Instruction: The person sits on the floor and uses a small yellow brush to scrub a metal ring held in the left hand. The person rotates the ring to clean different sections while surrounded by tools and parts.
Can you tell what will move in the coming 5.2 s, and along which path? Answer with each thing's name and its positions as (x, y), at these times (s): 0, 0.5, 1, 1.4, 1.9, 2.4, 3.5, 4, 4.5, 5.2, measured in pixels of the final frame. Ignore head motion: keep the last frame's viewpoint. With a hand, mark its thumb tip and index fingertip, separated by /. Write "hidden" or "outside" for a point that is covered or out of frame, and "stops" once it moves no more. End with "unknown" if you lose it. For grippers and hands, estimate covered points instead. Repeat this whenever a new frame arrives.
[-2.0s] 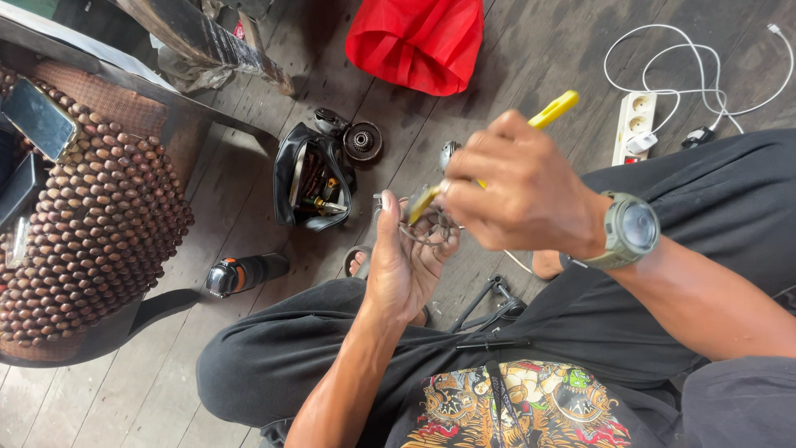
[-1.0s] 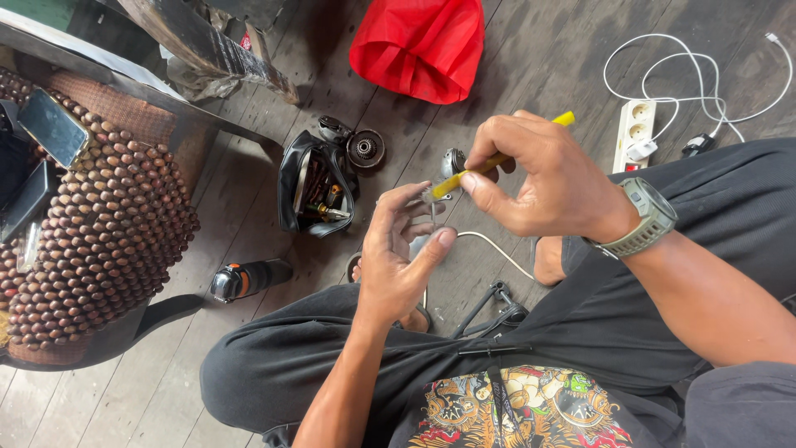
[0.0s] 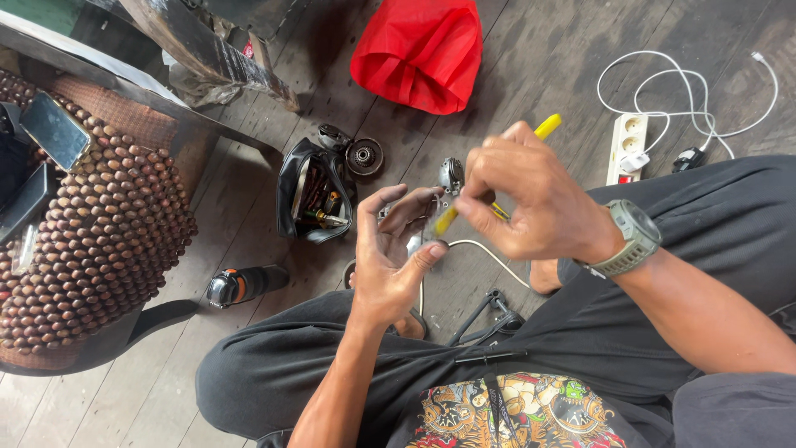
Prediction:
yellow toothbrush: (495, 175) (489, 182) (498, 174) (497, 172) (491, 183) (496, 163) (506, 155) (496, 165) (493, 167) (492, 174)
left hand: (443, 248)/(405, 193) (438, 243)/(401, 194) (438, 249)/(402, 198) (441, 250)/(405, 201) (437, 247)/(405, 203) (436, 237)/(432, 196) (435, 237)/(420, 192) (437, 236)/(421, 187) stops
right hand: (457, 197)/(481, 203) (447, 208)/(476, 215) (455, 201)/(484, 205) (456, 200)/(487, 205) (451, 209)/(479, 213) (462, 177)/(487, 185) (463, 169)/(488, 178) (459, 177)/(482, 186) (460, 179)/(480, 186) (453, 193)/(478, 196)

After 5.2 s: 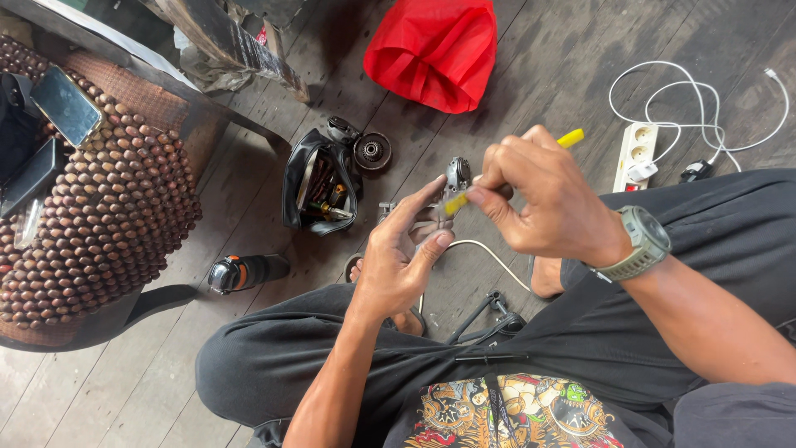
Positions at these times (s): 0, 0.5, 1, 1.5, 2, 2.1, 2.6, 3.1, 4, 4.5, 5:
yellow toothbrush: (511, 172) (510, 181) (514, 173) (515, 176) (520, 171) (520, 169) (522, 173) (526, 171) (511, 174) (495, 174) (485, 173)
thin metal ring: (443, 208) (441, 206) (441, 206) (446, 213) (446, 219) (449, 219) (444, 217) (437, 213) (424, 213) (410, 214) (401, 212)
left hand: (450, 234)/(440, 180) (449, 230)/(441, 182) (448, 232)/(440, 180) (459, 244)/(444, 180) (462, 254)/(441, 186) (465, 256)/(446, 191) (460, 249)/(443, 186) (451, 242)/(443, 186) (411, 231)/(442, 200) (361, 219)/(412, 193) (360, 218)/(403, 189)
right hand: (470, 188)/(495, 193) (468, 196)/(497, 201) (473, 178)/(497, 187) (473, 192)/(495, 197) (475, 176)/(500, 185) (477, 174)/(502, 183) (480, 180)/(502, 185) (479, 179)/(504, 185) (480, 191)/(498, 192) (466, 185)/(480, 189) (454, 185)/(470, 189)

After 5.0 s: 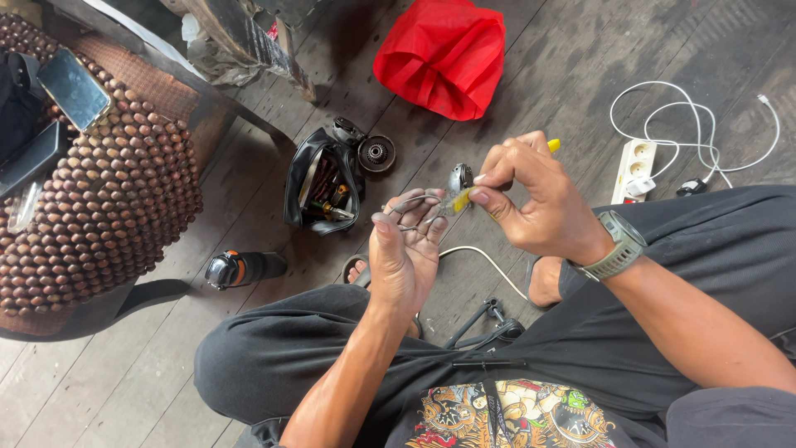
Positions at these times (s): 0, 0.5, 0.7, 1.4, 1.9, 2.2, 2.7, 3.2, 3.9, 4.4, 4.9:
left hand: (374, 216)/(416, 190) (391, 216)/(415, 189) (386, 218)/(410, 189) (359, 212)/(403, 170) (365, 208)/(402, 165) (379, 214)/(399, 168) (383, 209)/(401, 172) (381, 205)/(404, 175) (395, 205)/(399, 172) (393, 202)/(391, 166) (396, 205)/(386, 163)
right hand: (471, 187)/(486, 191) (462, 207)/(475, 207) (464, 195)/(481, 198) (461, 198)/(476, 202) (462, 192)/(477, 197) (465, 186)/(482, 192) (462, 190)/(477, 196) (462, 189)/(479, 195) (456, 198)/(474, 207) (476, 180)/(488, 186) (459, 193)/(474, 198)

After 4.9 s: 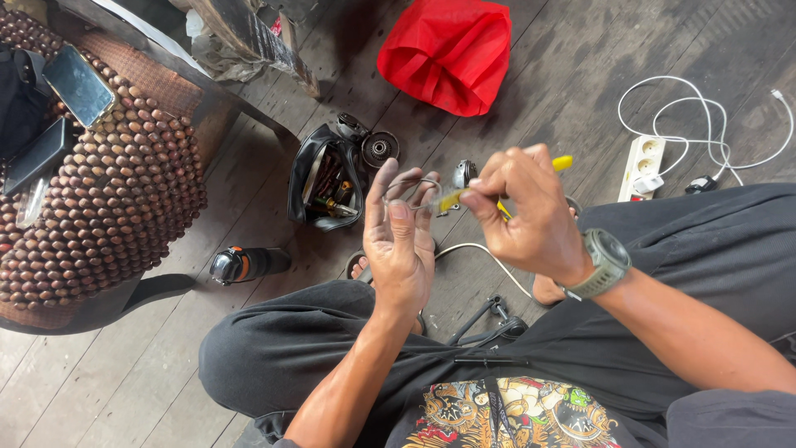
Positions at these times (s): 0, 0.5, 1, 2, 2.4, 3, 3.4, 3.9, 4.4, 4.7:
left hand: (398, 203)/(388, 160) (403, 207)/(383, 166) (404, 208)/(383, 168) (404, 208)/(385, 172) (401, 208)/(385, 174) (401, 208)/(386, 169) (400, 208)/(385, 171) (406, 209)/(406, 206) (414, 209)/(413, 212) (411, 208)/(413, 211)
right hand: (462, 191)/(477, 196) (455, 201)/(473, 204) (451, 206)/(468, 209) (453, 200)/(471, 205) (457, 194)/(475, 200) (460, 192)/(477, 199) (462, 190)/(482, 200) (462, 193)/(480, 202) (465, 191)/(483, 200) (459, 196)/(479, 203)

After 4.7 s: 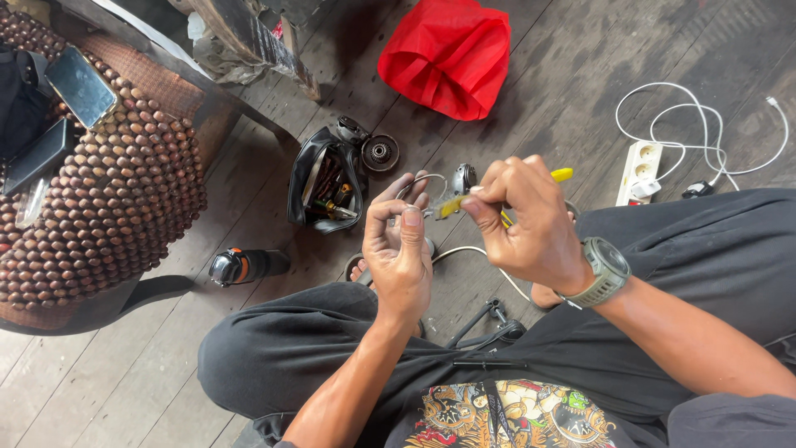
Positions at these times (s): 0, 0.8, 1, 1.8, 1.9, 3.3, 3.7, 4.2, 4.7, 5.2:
yellow toothbrush: (504, 192) (502, 194) (511, 187) (518, 181) (515, 190) (518, 193) (510, 214) (511, 217) (513, 199) (502, 202)
thin metal ring: (422, 193) (426, 194) (428, 195) (434, 193) (435, 191) (448, 193) (431, 207) (425, 221) (430, 210) (427, 210)
left hand: (413, 211)/(414, 214) (414, 211)/(415, 214) (416, 212)/(417, 215) (429, 214)/(436, 210) (431, 212)/(438, 207) (445, 219)/(458, 210) (431, 240)/(436, 233) (425, 253)/(432, 249) (435, 239)/(441, 231) (429, 235)/(439, 231)
right hand: (461, 199)/(480, 206) (463, 194)/(483, 204) (470, 186)/(489, 196) (478, 177)/(497, 188) (475, 187)/(493, 199) (480, 191)/(495, 198) (462, 226)/(475, 226) (461, 229)/(475, 229) (467, 201)/(480, 211) (460, 204)/(474, 211)

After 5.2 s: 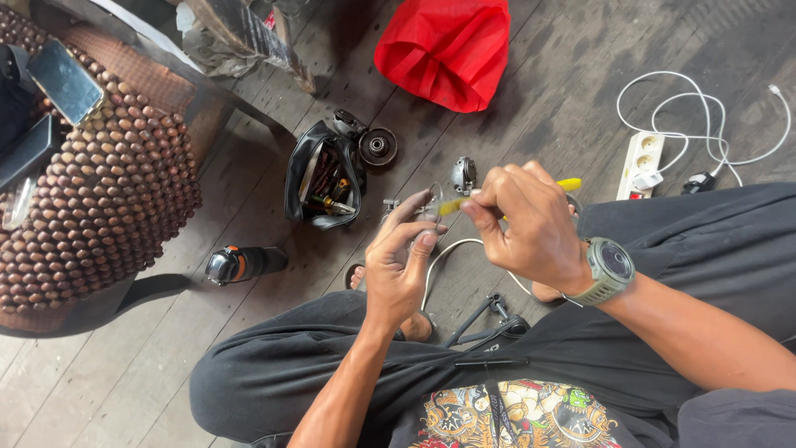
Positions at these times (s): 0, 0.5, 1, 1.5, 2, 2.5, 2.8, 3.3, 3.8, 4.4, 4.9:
yellow toothbrush: (509, 197) (501, 196) (499, 200) (501, 201) (500, 204) (503, 205) (499, 208) (509, 213) (508, 208) (522, 198) (516, 194)
left hand: (432, 231)/(443, 227) (427, 230)/(439, 226) (426, 232)/(436, 226) (426, 233)/(438, 230) (428, 236)/(440, 234) (429, 236)/(439, 233) (429, 237)/(437, 230) (437, 255)/(444, 246) (437, 241)/(441, 233) stops
right hand: (465, 199)/(479, 206) (463, 201)/(478, 206) (457, 205)/(471, 210) (456, 210)/(472, 215) (456, 211)/(473, 220) (454, 213)/(471, 220) (451, 219)/(466, 224) (459, 226)/(473, 227) (461, 223)/(474, 219) (475, 212)/(486, 208) (468, 208)/(479, 203)

